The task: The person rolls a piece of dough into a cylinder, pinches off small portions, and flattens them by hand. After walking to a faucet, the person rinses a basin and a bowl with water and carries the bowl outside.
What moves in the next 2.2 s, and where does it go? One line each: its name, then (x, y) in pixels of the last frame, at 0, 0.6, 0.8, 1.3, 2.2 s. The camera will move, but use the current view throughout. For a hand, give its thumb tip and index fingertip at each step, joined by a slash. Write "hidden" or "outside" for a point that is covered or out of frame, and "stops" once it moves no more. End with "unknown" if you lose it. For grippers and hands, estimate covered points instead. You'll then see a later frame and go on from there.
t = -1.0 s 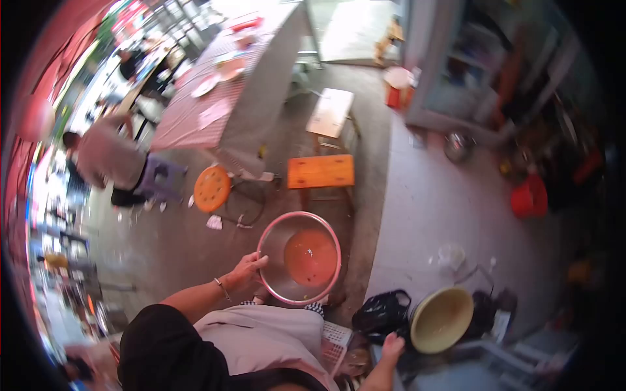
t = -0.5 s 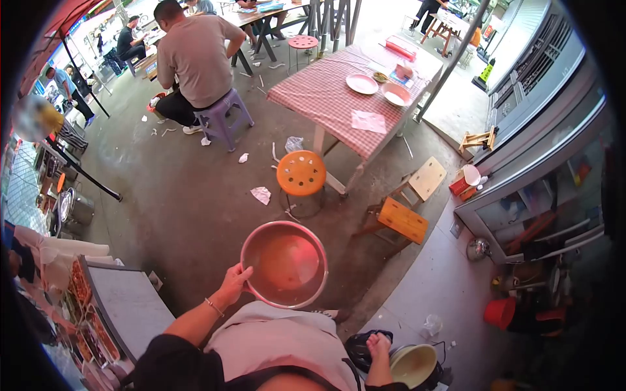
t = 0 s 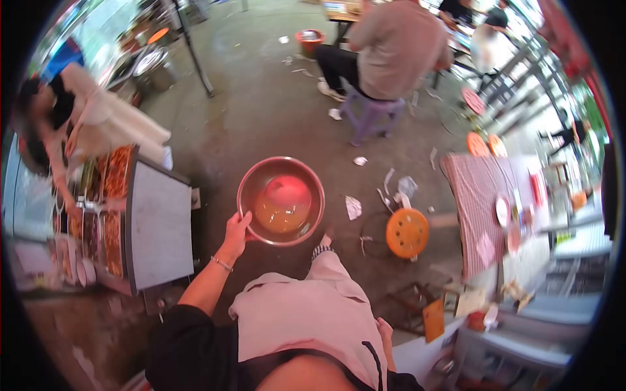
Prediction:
round metal basin: (281, 200) (234, 86) (234, 63) (263, 37) (441, 123)
left hand: (250, 212)/(254, 212) (218, 100)/(221, 102) (218, 72)/(220, 75) (245, 35)/(246, 38) (428, 105)/(427, 109)
right hand: (380, 318)/(378, 317) (349, 102)/(347, 104) (320, 85)/(318, 88) (351, 93)/(349, 95) (450, 236)/(449, 236)

